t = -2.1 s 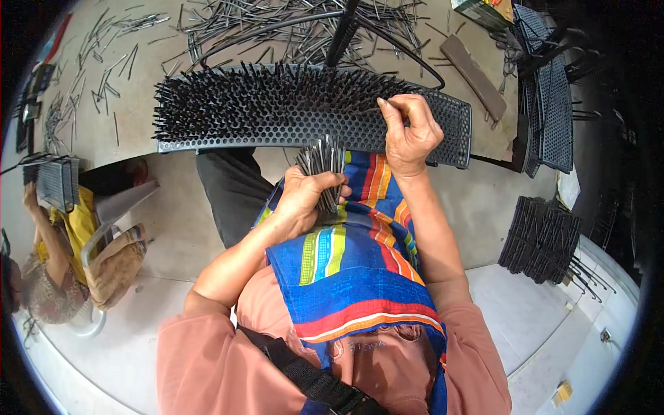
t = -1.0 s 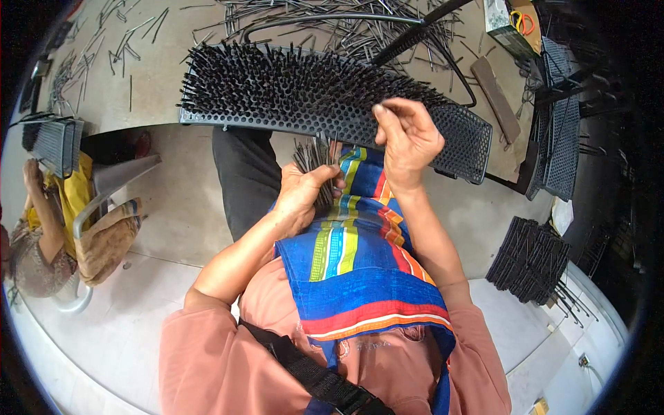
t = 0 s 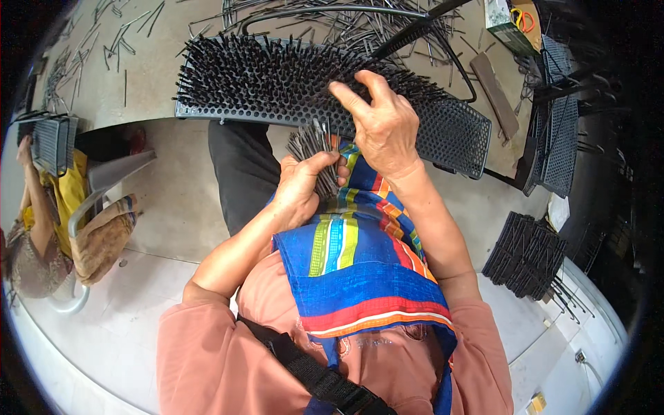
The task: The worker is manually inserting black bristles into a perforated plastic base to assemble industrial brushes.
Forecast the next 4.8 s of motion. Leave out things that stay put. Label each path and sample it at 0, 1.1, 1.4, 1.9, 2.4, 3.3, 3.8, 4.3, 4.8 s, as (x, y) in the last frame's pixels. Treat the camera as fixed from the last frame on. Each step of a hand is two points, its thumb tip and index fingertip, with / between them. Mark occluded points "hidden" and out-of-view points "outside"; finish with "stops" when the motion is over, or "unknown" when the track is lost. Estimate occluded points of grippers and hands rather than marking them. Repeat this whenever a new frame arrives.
bundle of black bristles: (316, 154) (329, 161) (333, 162) (329, 159) (328, 155) stops
thin black bristle: hidden (352, 144) (351, 147) (369, 103) (363, 97) hidden hidden hidden hidden
left hand: (337, 154)/(337, 150) (347, 164)/(351, 160) (354, 170)/(355, 165) (347, 160)/(347, 158) (345, 157)/(346, 160) stops
right hand: (360, 106)/(339, 86) (355, 141)/(355, 137) (353, 144)/(356, 144) (383, 101)/(388, 96) (370, 98)/(373, 92) (362, 95)/(363, 88) (367, 99)/(363, 89) (355, 95)/(352, 86) (355, 102)/(356, 97)

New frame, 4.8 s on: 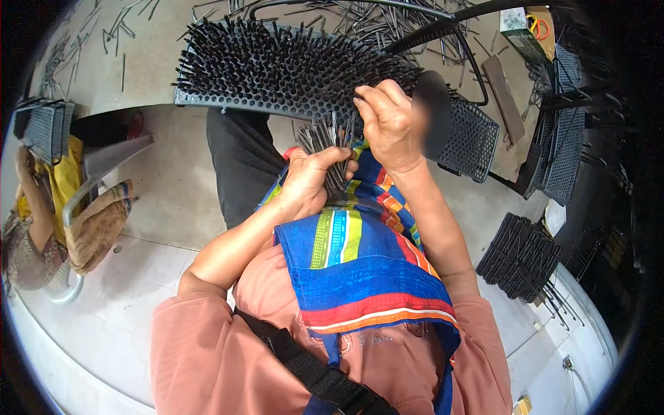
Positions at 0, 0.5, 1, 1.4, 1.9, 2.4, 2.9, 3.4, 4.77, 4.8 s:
bundle of black bristles: (329, 148) (331, 152) (330, 149) (336, 149) (346, 151) (321, 159) (317, 158) (335, 168) (341, 154) (340, 157)
thin black bristle: hidden (370, 151) (392, 101) (380, 98) hidden hidden hidden hidden hidden hidden
left hand: (347, 150)/(350, 150) (354, 152)/(355, 146) (350, 151)/(352, 148) (352, 150)/(354, 149) (357, 152)/(358, 149) (336, 157)/(338, 154) (332, 163)/(334, 152) (349, 175)/(349, 167) (359, 156)/(361, 151) (359, 158)/(361, 153)
right hand: (363, 97)/(365, 92) (374, 131)/(374, 127) (397, 100)/(402, 96) (387, 101)/(389, 94) (386, 99)/(391, 92) (367, 113)/(367, 110) (367, 104)/(368, 105) (368, 100)/(371, 93) (394, 126)/(394, 125) (406, 119)/(406, 117)

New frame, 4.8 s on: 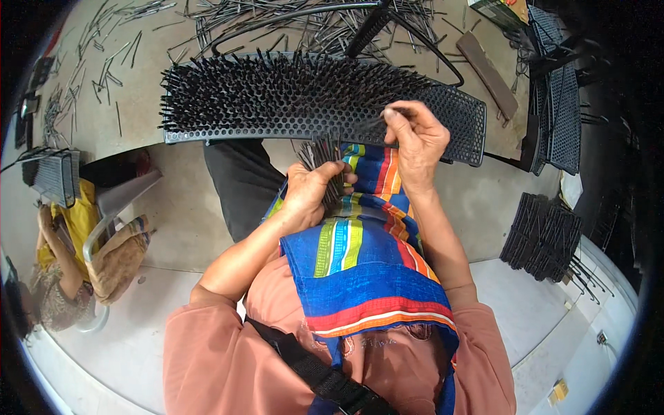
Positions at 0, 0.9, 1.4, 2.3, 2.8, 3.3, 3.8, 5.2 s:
bundle of black bristles: (325, 166) (332, 166) (340, 167) (333, 165) (334, 166) (334, 167) (314, 171) (311, 166)
thin black bristle: (375, 120) (359, 103) hidden hidden hidden hidden hidden hidden
thin black bristle: hidden hidden (363, 145) (392, 107) (371, 105) hidden hidden hidden
thin black bristle: hidden hidden hidden hidden hidden (359, 153) (343, 105) hidden
left hand: (343, 164)/(345, 159) (346, 166)/(350, 162) (357, 167)/(359, 160) (348, 166)/(351, 163) unknown
right hand: (379, 118)/(379, 115) (366, 105)/(368, 100) (354, 147)/(358, 145) (389, 108)/(394, 104) (380, 107)/(381, 101) (353, 151)/(354, 151) (347, 105)/(349, 98) (334, 132)/(339, 128)

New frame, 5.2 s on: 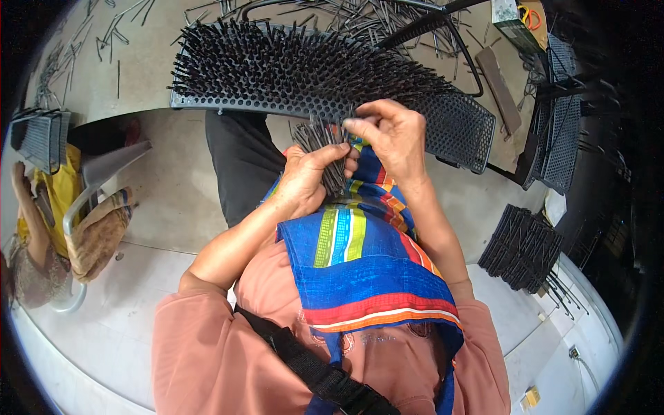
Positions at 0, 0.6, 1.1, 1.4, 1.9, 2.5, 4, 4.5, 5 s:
thin black bristle: hidden (356, 135) (360, 135) (368, 133) (382, 99) (366, 93) hidden hidden hidden
right hand: (356, 120)/(361, 116) (355, 136)/(358, 139) (357, 134)/(358, 130) (381, 118)/(384, 113) (393, 96)/(397, 92) (374, 94)/(379, 88) (380, 91)/(380, 84) (381, 101)/(384, 95) (373, 105)/(377, 91)

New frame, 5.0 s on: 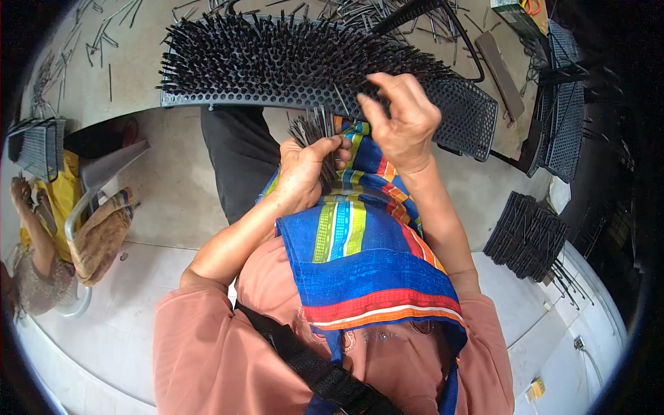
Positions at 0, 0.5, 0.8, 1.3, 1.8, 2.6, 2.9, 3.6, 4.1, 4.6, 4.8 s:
right hand: (368, 93)/(371, 78) (381, 86)/(386, 81) (378, 90)/(383, 81) (368, 84)/(373, 79) (388, 74)/(393, 71) (377, 94)/(383, 89) (385, 89)/(388, 87) (367, 88)/(369, 80) (376, 84)/(378, 76) (363, 102)/(370, 97) (348, 110)/(356, 110)

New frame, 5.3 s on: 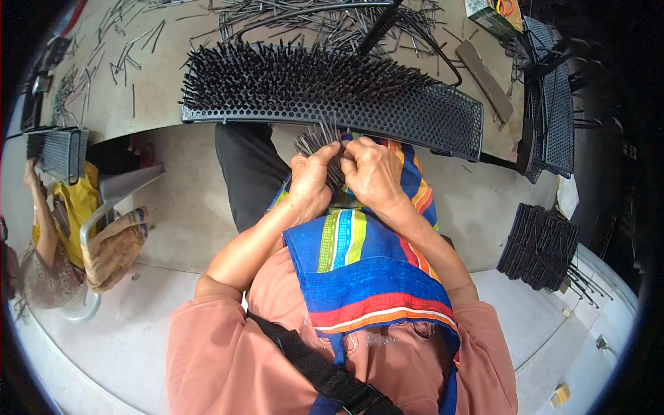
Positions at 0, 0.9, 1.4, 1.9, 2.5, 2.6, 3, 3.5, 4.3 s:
bundle of black bristles: (323, 151) (331, 170) (330, 173) (329, 161) (330, 156) (330, 155) (320, 152) stops
thin black bristle: hidden (384, 123) (374, 101) (364, 96) hidden hidden hidden hidden hidden
thin black bristle: hidden hidden hidden hidden hidden hidden (349, 129) (341, 94) (359, 100)
left hand: (333, 142)/(337, 141) (346, 171)/(350, 170) (343, 176)/(349, 173) (347, 163)/(349, 157) (345, 159)/(347, 153) (344, 159)/(346, 153) (340, 153)/(343, 145) stops
right hand: (347, 153)/(352, 153) (391, 117)/(392, 116) (386, 99)/(388, 97) (373, 96)/(374, 89) (379, 106)/(377, 92) (377, 111)/(375, 97) (349, 125)/(350, 112) (350, 95)/(348, 88) (372, 91)/(378, 86)

